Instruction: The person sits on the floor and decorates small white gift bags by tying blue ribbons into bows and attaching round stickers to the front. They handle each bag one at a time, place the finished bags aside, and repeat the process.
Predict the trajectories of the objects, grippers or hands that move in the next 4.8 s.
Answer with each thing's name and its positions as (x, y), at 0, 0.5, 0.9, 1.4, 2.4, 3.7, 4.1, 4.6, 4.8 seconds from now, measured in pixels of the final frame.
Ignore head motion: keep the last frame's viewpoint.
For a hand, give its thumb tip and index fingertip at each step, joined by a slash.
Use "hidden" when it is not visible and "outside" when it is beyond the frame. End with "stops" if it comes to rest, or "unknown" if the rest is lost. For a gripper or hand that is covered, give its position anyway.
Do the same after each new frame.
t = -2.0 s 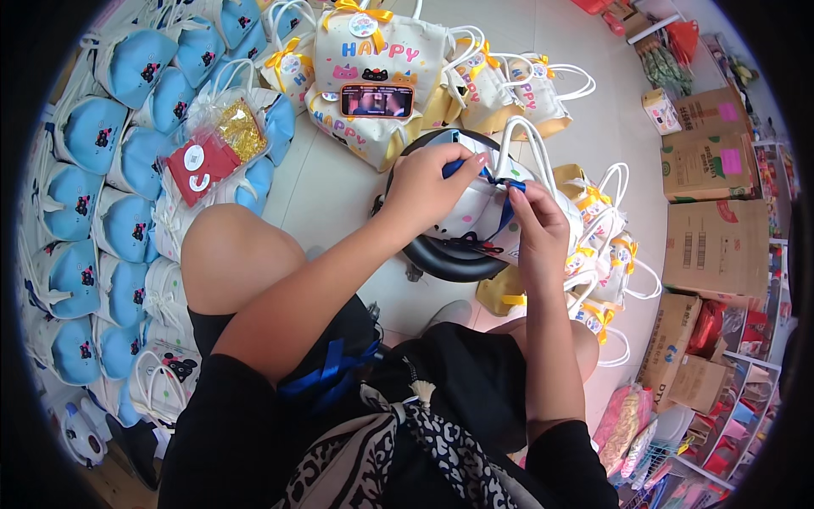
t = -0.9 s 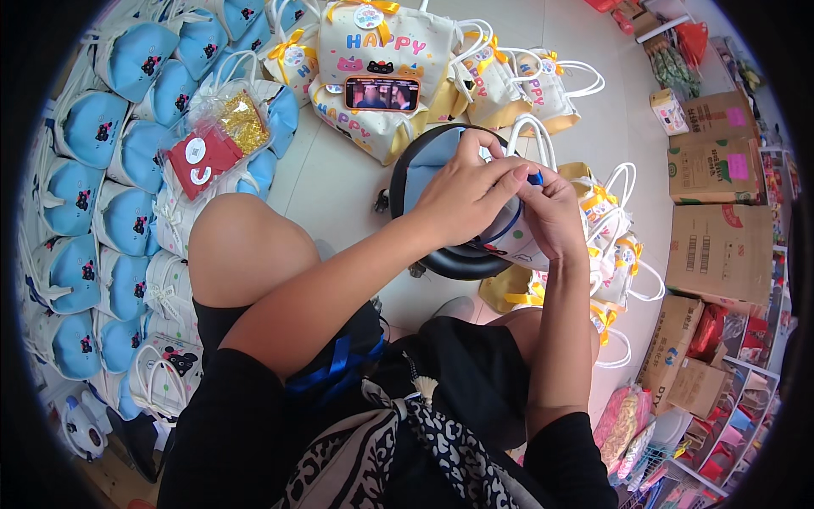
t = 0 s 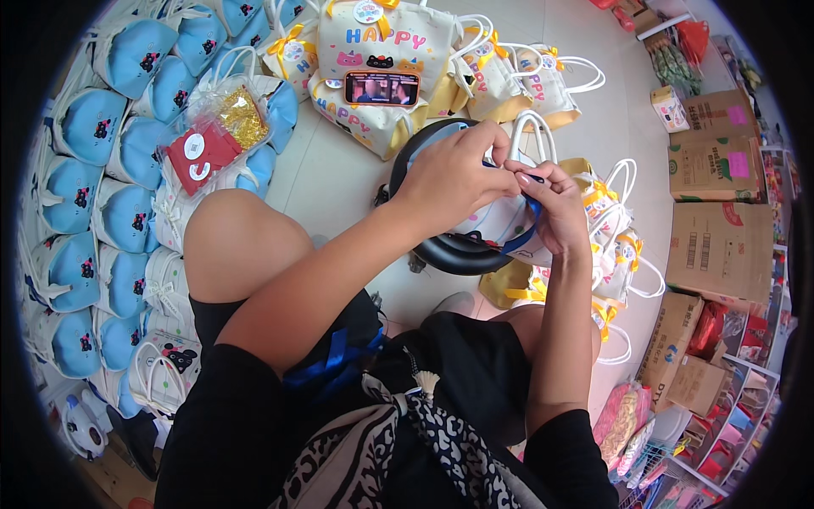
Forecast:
white and blue gift bag: (493, 207) (491, 204) (491, 202) (495, 200) (497, 202) (506, 198) (503, 196) (485, 193) (487, 188)
blue satin ribbon: (524, 181) (504, 173) (504, 178) (503, 189) (498, 179) stops
left hand: (503, 192)/(506, 187) (493, 179)/(495, 162) (505, 167)/(493, 167) (490, 152)/(475, 153) (488, 174)/(470, 169) (507, 171)/(481, 167) (495, 156)/(480, 162) (459, 94)/(438, 78) (264, 17)/outside
right hand: (521, 177)/(528, 174) (511, 187)/(519, 186) (506, 190)/(519, 192) (526, 225)/(535, 223) (517, 194)/(516, 179) (511, 182)/(507, 186) (514, 180)/(510, 187) (522, 179)/(534, 171) (526, 190)/(529, 184)

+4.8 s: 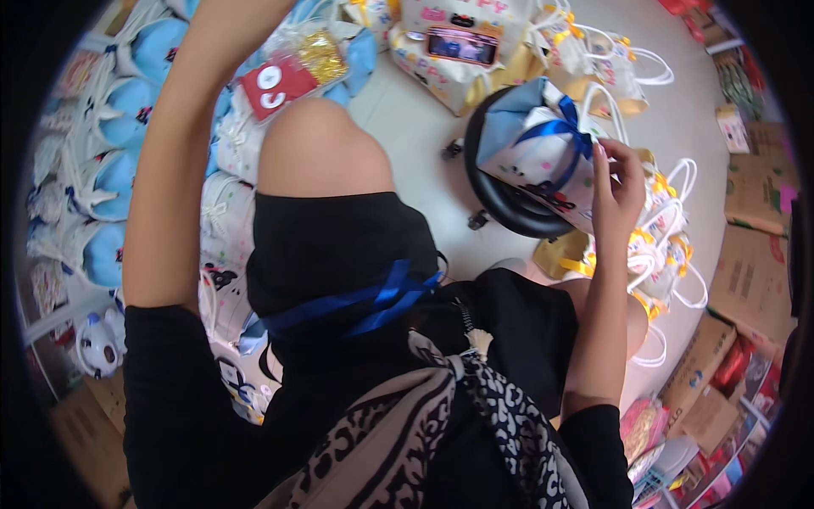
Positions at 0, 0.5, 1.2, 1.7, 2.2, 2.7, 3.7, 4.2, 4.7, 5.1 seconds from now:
round white printed tag: hidden hidden (271, 83) (264, 81) (257, 87) hidden hidden hidden (559, 182) (550, 162)
left hand: outside (212, 207)/(219, 202) (274, 95)/(266, 80) (268, 86)/(259, 78) (245, 70)/(247, 76) (313, 72)/(320, 63) (336, 43)/(332, 44) (633, 176)/(630, 173) (587, 220)/(594, 215) (578, 193)/(582, 191)
right hand: (592, 148)/(596, 143) (370, 342)/(327, 313) (438, 298)/(430, 277) (465, 265)/(459, 261) (458, 266)/(451, 260) (453, 266)/(447, 262) (467, 259)/(459, 254) (628, 192)/(611, 162) (583, 226)/(570, 237) (595, 195)/(574, 205)

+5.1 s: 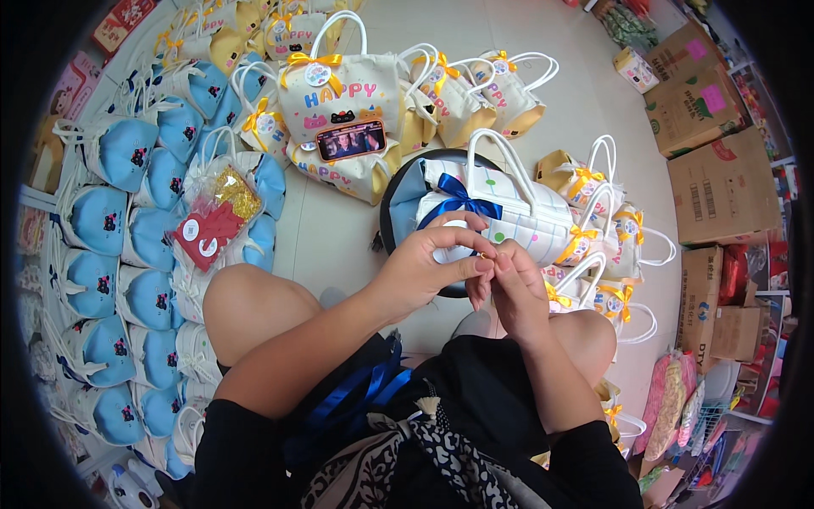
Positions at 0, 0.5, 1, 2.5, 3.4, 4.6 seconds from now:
round white printed tag: (452, 247) (448, 233) (461, 246) (468, 249) hidden (459, 227)
left hand: (486, 265)/(492, 258) (459, 224)/(458, 179) (474, 250)/(470, 237) (472, 263)/(464, 237) (482, 261)/(484, 256) (463, 196)/(467, 185)
right hand: (504, 257)/(489, 273) (509, 250)/(491, 264) (507, 251)/(486, 250) (488, 252)/(488, 260) (483, 269)/(499, 265) (468, 215)/(476, 215)

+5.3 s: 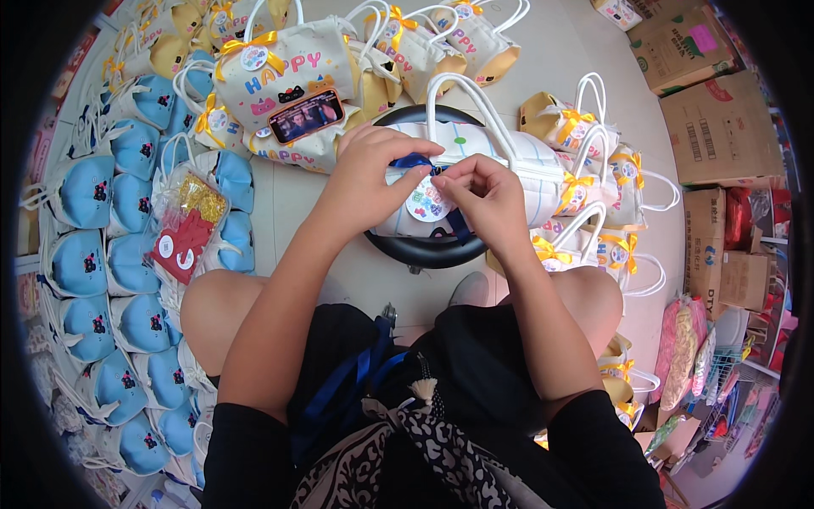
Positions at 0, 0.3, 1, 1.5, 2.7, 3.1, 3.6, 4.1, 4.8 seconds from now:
white and blue gift bag: (468, 178) (465, 179) (460, 182) (453, 182) (52, 233) (61, 342) (63, 369) stops
white and blue gift bag: hidden hidden hidden hidden (231, 458) (231, 458) (231, 458) (180, 493) (114, 325)
left hand: (422, 173)/(434, 153) (424, 175)/(432, 155) (423, 177)/(433, 155) (430, 152)/(424, 113) unknown
right hand: (436, 183)/(445, 181) (436, 180)/(443, 178) (437, 181)/(434, 164) (468, 169)/(469, 148) (550, 119)/(538, 120) (519, 135)/(509, 136) (493, 138)/(486, 141) (490, 139)/(482, 140) (480, 152)/(479, 132)

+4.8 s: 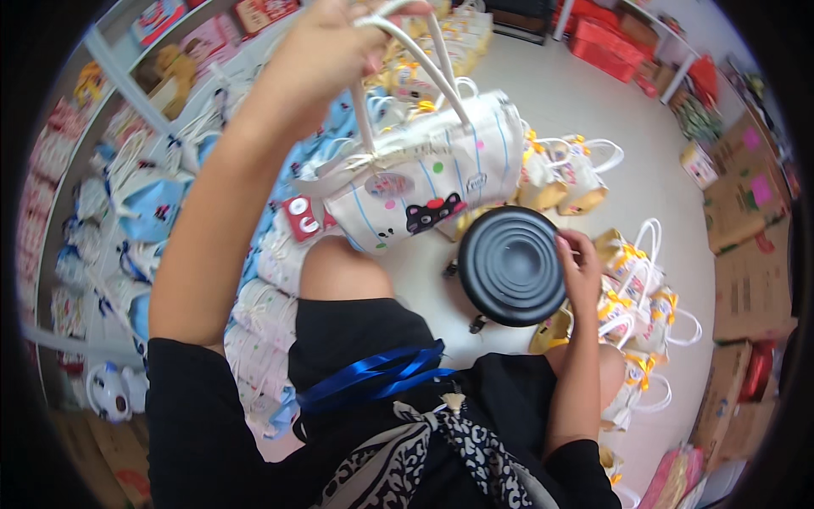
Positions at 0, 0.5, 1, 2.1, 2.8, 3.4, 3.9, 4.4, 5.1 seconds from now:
white and blue gift bag: (426, 172) (535, 281) (529, 264) (535, 256) (543, 256) (540, 256) stops
white lettered ribbon: (375, 155) (375, 155) (375, 155) (544, 211) (538, 210) (528, 198) (531, 203) (536, 215) (529, 217)
left hand: (377, 41)/outside (584, 197)/(595, 141) (556, 214)/(555, 167) (451, 153)/(458, 159) (531, 236)/(532, 224) (536, 230)/(528, 231) (533, 228)/(526, 227) (527, 235)/(525, 230) (530, 241)/(525, 237)
right hand: (557, 241)/(560, 229) (589, 245)/(589, 256) (585, 263)/(601, 274) (599, 243)/(592, 243) (537, 251)/(539, 240) stops

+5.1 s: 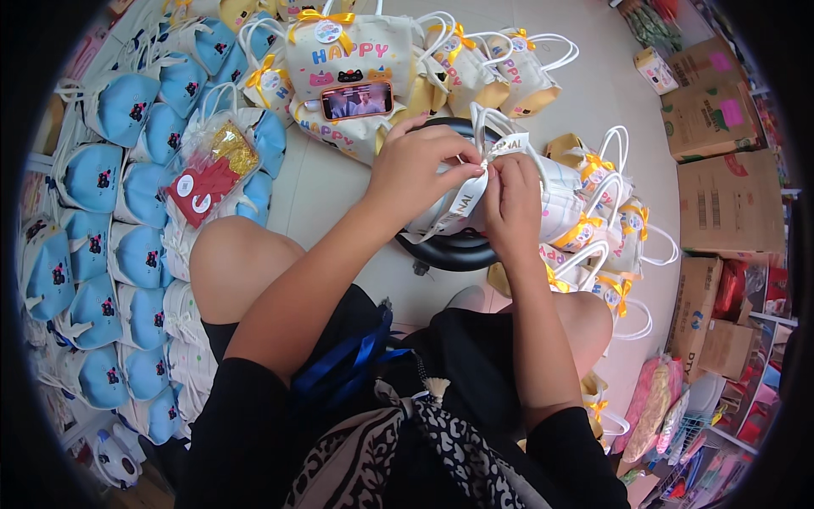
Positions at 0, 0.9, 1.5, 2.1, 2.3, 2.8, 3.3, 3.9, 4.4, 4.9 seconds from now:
white and blue gift bag: (490, 193) (479, 192) (480, 196) (478, 194) (478, 194) (475, 194) (478, 199) (481, 199) (477, 196) (474, 200)
white lettered ribbon: (483, 169) (481, 165) (484, 172) (483, 164) (484, 165) (482, 159) (474, 186) (476, 160) (480, 158) (487, 167)
left hand: (476, 172)/(468, 165) (475, 170)/(466, 162) (476, 182)/(467, 173) (470, 176)/(465, 162) (473, 180)/(468, 165) (471, 167)/(463, 156) (473, 170)/(472, 159) (465, 154)/(456, 150) (464, 170)/(457, 161) (464, 165)/(454, 158)
right hand: (487, 173)/(491, 168) (487, 173)/(489, 167) (484, 172)/(487, 170) (485, 171)/(490, 169) (488, 169)/(493, 169) (492, 168)/(498, 167) (487, 164)/(489, 166) (486, 170)/(499, 169) (491, 157)/(496, 151) (485, 185)/(490, 171)

